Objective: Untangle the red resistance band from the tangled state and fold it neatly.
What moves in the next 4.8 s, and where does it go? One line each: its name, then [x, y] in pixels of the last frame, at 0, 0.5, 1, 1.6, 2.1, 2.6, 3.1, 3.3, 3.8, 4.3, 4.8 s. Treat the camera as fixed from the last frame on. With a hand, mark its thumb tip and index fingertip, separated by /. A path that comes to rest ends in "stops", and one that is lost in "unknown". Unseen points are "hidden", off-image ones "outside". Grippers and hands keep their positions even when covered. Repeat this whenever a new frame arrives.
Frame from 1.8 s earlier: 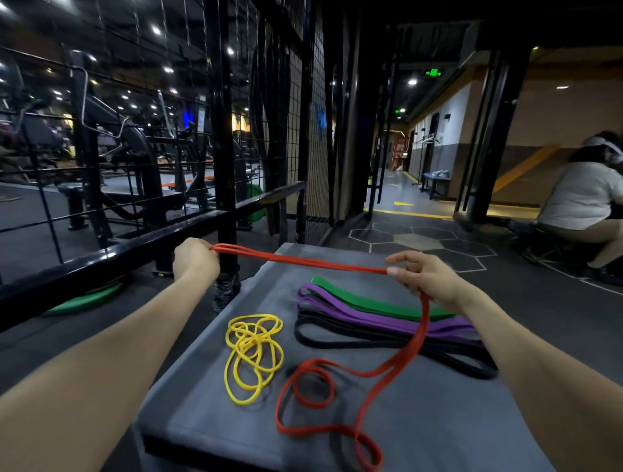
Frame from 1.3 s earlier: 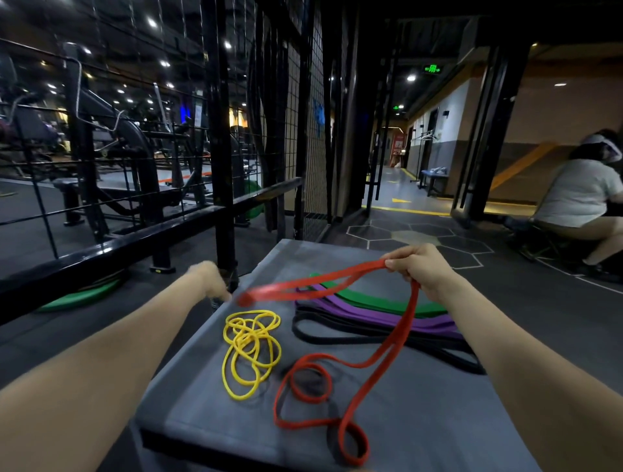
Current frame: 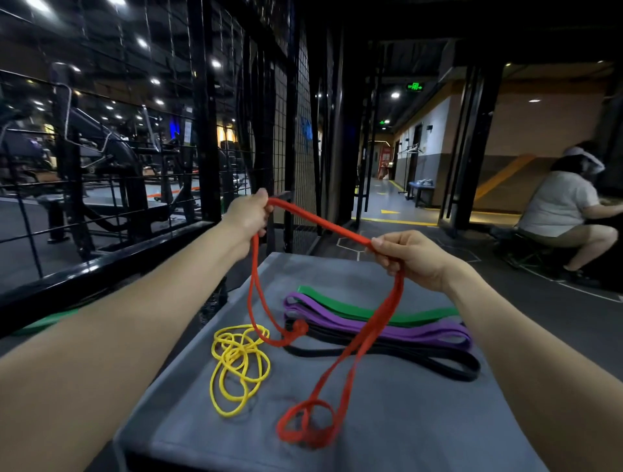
red resistance band: [350, 236] [408, 277] [332, 247] [359, 179] [371, 163] [356, 191] [310, 212] [309, 232] [329, 341] [343, 368] [321, 367]
left hand: [264, 187]/[272, 209] [277, 248]/[279, 271] [361, 194]/[367, 208] [358, 158]/[355, 195] [366, 153]/[366, 165] [330, 157]/[333, 166] [272, 183]/[280, 186] [260, 196]/[269, 201] [349, 282]/[339, 299] [357, 358]/[348, 353] [327, 331]/[329, 337]
right hand: [369, 243]/[367, 257] [374, 238]/[377, 253] [363, 194]/[367, 211] [367, 186]/[367, 196] [375, 171]/[369, 185] [387, 241]/[378, 238] [426, 322]/[422, 321] [418, 325]/[424, 337] [367, 332]/[382, 344] [360, 347]/[371, 359] [378, 362]/[382, 370]

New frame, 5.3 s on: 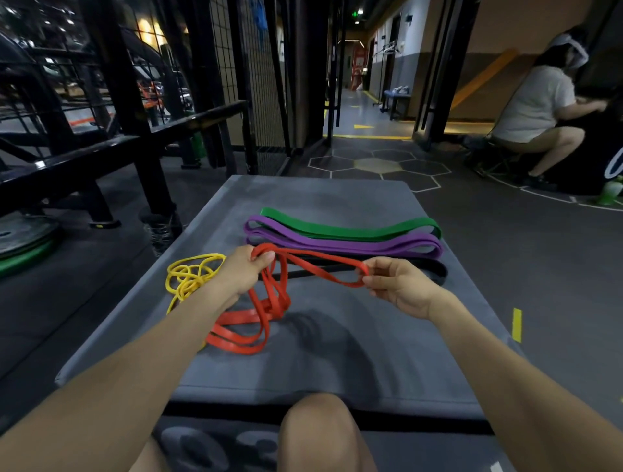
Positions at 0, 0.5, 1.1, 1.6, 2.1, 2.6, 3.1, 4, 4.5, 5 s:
red resistance band: [275, 297] [278, 296] [279, 296] [310, 188] [265, 147] [265, 143] [292, 164] [309, 214] [282, 177] [344, 290]
left hand: [274, 250]/[271, 261] [282, 255]/[277, 264] [263, 219]/[273, 234] [281, 129]/[291, 148] [284, 24]/[300, 49] outside/[295, 7] outside/[290, 9] [334, 142]/[338, 152] [273, 179]/[264, 186] [346, 291]/[339, 289]
right hand: [362, 283]/[360, 272] [372, 262]/[379, 266] [396, 293]/[386, 293] [339, 200]/[336, 197] [302, 51]/[295, 64] [295, 6]/[284, 25] [287, 6]/[292, 37] [374, 20]/[361, 44] [416, 173]/[419, 170] [450, 295]/[450, 297]

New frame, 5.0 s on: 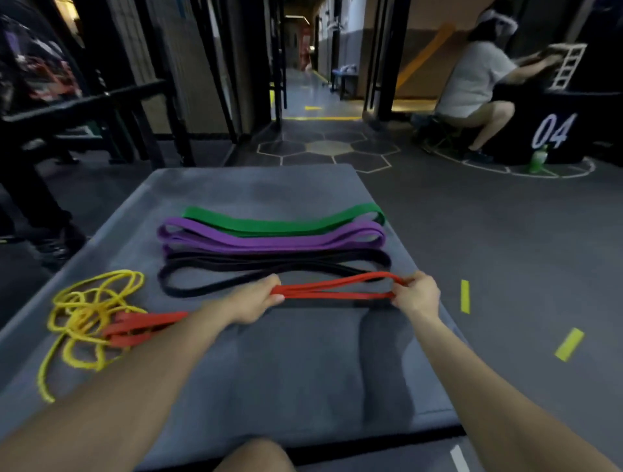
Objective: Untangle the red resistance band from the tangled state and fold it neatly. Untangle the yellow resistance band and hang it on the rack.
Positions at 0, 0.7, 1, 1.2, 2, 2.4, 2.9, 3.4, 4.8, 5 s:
red resistance band: [287, 291] [275, 300] [274, 301] [276, 302] [280, 296] [275, 292] [285, 286] stops
yellow resistance band: [86, 319] [86, 319] [86, 319] [86, 319] [86, 319] [86, 319] [86, 319] [67, 329] outside outside
left hand: [282, 297]/[275, 296] [261, 302]/[267, 291] [262, 300]/[267, 290] [261, 299]/[268, 287] [174, 308]/[188, 285] [131, 328]/[131, 290] [57, 357]/[51, 335] [54, 337]/[56, 344] [17, 375]/[5, 386] outside
right hand: [394, 288]/[394, 290] [399, 279]/[403, 274] [279, 303]/[273, 285] [281, 303]/[275, 291] [283, 298]/[281, 289] [276, 303]/[276, 288] [110, 338]/[126, 328] [77, 342]/[68, 337] [32, 340]/[11, 340] [58, 316]/[39, 321]

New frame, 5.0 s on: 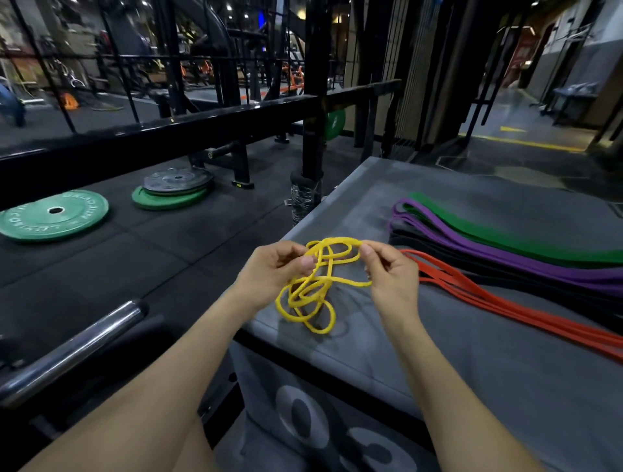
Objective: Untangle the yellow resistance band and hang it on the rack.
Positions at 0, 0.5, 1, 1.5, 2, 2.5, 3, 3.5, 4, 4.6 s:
yellow resistance band: [316, 279] [312, 287] [324, 261] [341, 249] [301, 152] [374, 154] [418, 116] [368, 235] [400, 36] [427, 32]
left hand: [311, 260]/[315, 261] [313, 220]/[325, 230] [321, 103]/[345, 111] outside outside outside outside [369, 18]/[369, 24] outside/[326, 12] [310, 149]/[312, 141]
right hand: [362, 245]/[356, 243] [315, 247]/[309, 253] [324, 133]/[312, 148] outside outside [355, 28]/[331, 31] [427, 135]/[419, 155] [379, 73]/[391, 90] [424, 29]/[412, 71] outside/[457, 39]

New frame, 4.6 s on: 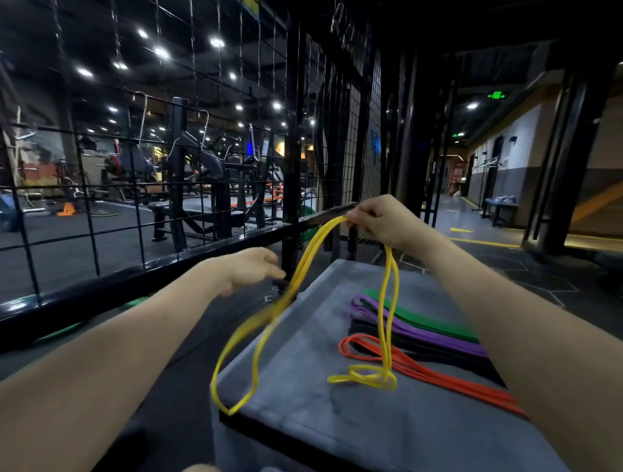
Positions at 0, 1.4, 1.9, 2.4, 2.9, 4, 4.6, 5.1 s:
yellow resistance band: [336, 223] [294, 216] [303, 254] [285, 257] [306, 297] [289, 254] [248, 247] [141, 234]
left hand: [284, 273]/[285, 267] [289, 195]/[303, 212] [309, 167]/[318, 177] [331, 200]/[326, 196] [346, 225]/[347, 223] [288, 247]/[277, 264] [251, 250]/[241, 263] [113, 230]/[102, 255]
right hand: [346, 211]/[346, 230] [324, 178]/[322, 195] [317, 139]/[311, 155] [300, 151]/[299, 163] [322, 164]/[318, 173] [343, 250]/[348, 253] [274, 257]/[261, 258] [172, 249]/[175, 257]

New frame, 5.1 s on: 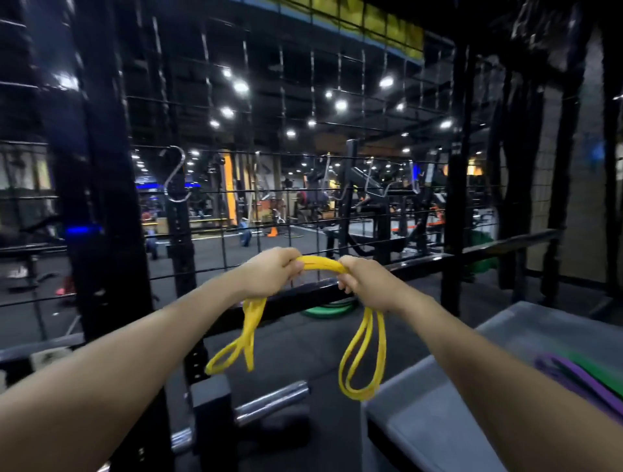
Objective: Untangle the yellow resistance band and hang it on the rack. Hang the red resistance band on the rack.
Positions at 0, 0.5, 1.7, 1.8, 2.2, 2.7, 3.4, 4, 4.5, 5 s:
yellow resistance band: [319, 264] [219, 209] [183, 190] [188, 187] [190, 196] [188, 197] [184, 212] hidden hidden hidden
left hand: [303, 259]/[296, 276] [220, 209]/[220, 219] [177, 194]/[175, 192] [186, 203]/[179, 193] [191, 212]/[181, 202] [181, 217]/[179, 203] [256, 259]/[260, 235] [511, 396]/[497, 372] [586, 454]/[593, 425] outside
right hand: [338, 275]/[340, 282] [229, 212]/[222, 217] [198, 185]/[196, 183] [205, 182]/[201, 177] [209, 203]/[205, 190] [215, 210]/[205, 188] [282, 249]/[278, 231] [602, 426]/[594, 409] outside outside

